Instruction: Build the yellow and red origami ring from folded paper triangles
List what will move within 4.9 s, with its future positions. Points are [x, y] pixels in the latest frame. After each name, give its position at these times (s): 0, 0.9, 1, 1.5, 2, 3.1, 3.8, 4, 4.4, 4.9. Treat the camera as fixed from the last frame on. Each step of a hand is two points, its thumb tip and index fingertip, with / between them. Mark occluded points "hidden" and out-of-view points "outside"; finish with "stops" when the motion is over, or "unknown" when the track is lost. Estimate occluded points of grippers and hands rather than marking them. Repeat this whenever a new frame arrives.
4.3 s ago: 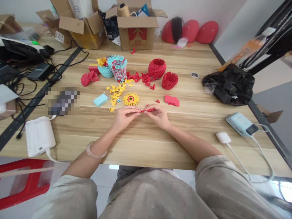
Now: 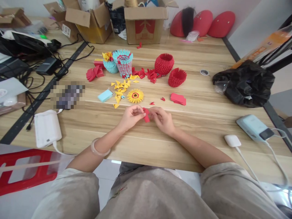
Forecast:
left hand: [149, 115]/[143, 115] [148, 115]/[149, 113] [148, 115]/[150, 113] [148, 116]/[148, 114] [150, 115]/[148, 114] [149, 115]/[147, 113] [150, 116]/[148, 115] [150, 116]/[149, 118] [148, 114]/[149, 113] [147, 114]/[149, 108]
right hand: [154, 114]/[148, 111] [150, 114]/[152, 115] [150, 114]/[152, 115] [148, 117]/[151, 115] [150, 116]/[151, 116] [151, 112]/[150, 114] [149, 116]/[149, 116] [149, 118]/[149, 118] [149, 115]/[149, 116] [149, 117]/[148, 116]

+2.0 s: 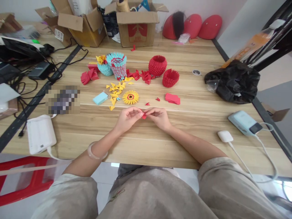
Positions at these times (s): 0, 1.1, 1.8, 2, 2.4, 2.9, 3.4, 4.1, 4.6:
right hand: [145, 116]/[146, 116] [146, 113]/[145, 114] [144, 116]/[144, 116] [144, 118]/[144, 119] [144, 115]/[144, 116] [144, 117]/[143, 116] [144, 115]/[144, 116] [146, 120]/[141, 121] [144, 115]/[143, 118]

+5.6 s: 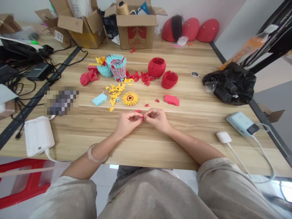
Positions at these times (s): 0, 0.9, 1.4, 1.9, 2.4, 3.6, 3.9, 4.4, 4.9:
red origami paper piece: [143, 118] [138, 114] [141, 117] [142, 116] [140, 116] [142, 114] [133, 107] [131, 105] [138, 111]
red folded paper strip: [139, 111] [139, 111] [139, 111] [139, 111] [139, 111] [139, 111] [139, 111] [141, 119] [150, 113]
left hand: [143, 119]/[144, 117] [141, 112]/[138, 111] [142, 116]/[138, 113] [143, 115]/[137, 112] [139, 116]/[136, 116] [143, 117]/[141, 115] [134, 108]/[134, 105] [133, 107]/[132, 103] [139, 113]/[137, 109]
right hand: [143, 117]/[144, 118] [141, 119]/[137, 117] [141, 117]/[142, 119] [143, 118]/[143, 117] [142, 119]/[141, 117] [142, 116]/[143, 117] [146, 113]/[142, 110] [142, 119]/[143, 121] [147, 114]/[144, 111]

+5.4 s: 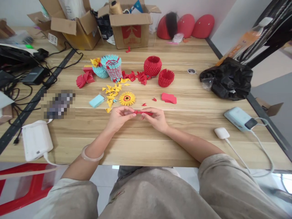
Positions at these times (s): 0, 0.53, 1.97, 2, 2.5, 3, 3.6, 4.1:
red origami paper piece: [136, 113] [137, 112] [138, 117] [138, 118] [134, 114] [140, 85] hidden hidden
red folded paper strip: [146, 113] [143, 112] hidden hidden [139, 114] [133, 116] [140, 118] [138, 115]
left hand: [137, 116]/[134, 112] [137, 115]/[136, 115] [138, 118]/[132, 116] [138, 118]/[132, 116] [136, 115]/[132, 113] [132, 111]/[132, 111] [139, 119]/[141, 115] [140, 116]/[136, 110]
right hand: [142, 115]/[140, 112] [142, 114]/[141, 112] [142, 121]/[139, 122] [142, 120]/[139, 122] [138, 113]/[137, 110] [140, 89]/[140, 91] [145, 118]/[140, 117] [143, 120]/[142, 120]

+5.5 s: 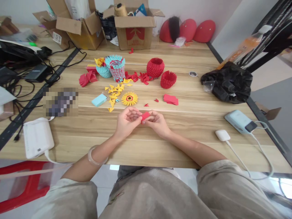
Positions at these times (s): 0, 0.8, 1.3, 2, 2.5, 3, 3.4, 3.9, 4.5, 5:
red folded paper strip: [145, 116] [143, 122] [142, 122] [142, 120] [142, 122] [143, 121] [144, 117] [144, 115] stops
left hand: [144, 118]/[139, 113] [144, 120]/[141, 117] [144, 120]/[142, 117] [144, 117]/[142, 113] [143, 120]/[144, 118] [145, 121]/[143, 117] stops
right hand: [142, 122]/[146, 118] [149, 123]/[142, 124] [149, 125]/[143, 125] [148, 119]/[143, 118] [143, 120]/[143, 122] [143, 119]/[144, 120] [146, 119]/[146, 121] [147, 121]/[143, 122] [145, 119]/[144, 119] [144, 119]/[145, 120]

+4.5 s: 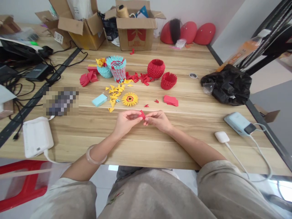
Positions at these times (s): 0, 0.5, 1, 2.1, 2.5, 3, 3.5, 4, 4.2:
left hand: [144, 119]/[142, 114] [144, 119]/[143, 116] [144, 118]/[142, 115] [145, 121]/[144, 117] [144, 121]/[145, 117] [144, 122]/[146, 119] [143, 121]/[147, 118] [147, 121]/[146, 116] [148, 121]/[145, 116]
right hand: [145, 120]/[144, 119] [144, 119]/[145, 121] [145, 121]/[142, 122] [146, 118]/[145, 120] [146, 117]/[145, 118] [147, 119]/[153, 115] [145, 118]/[155, 115] [144, 117]/[153, 117] [145, 117]/[154, 118]

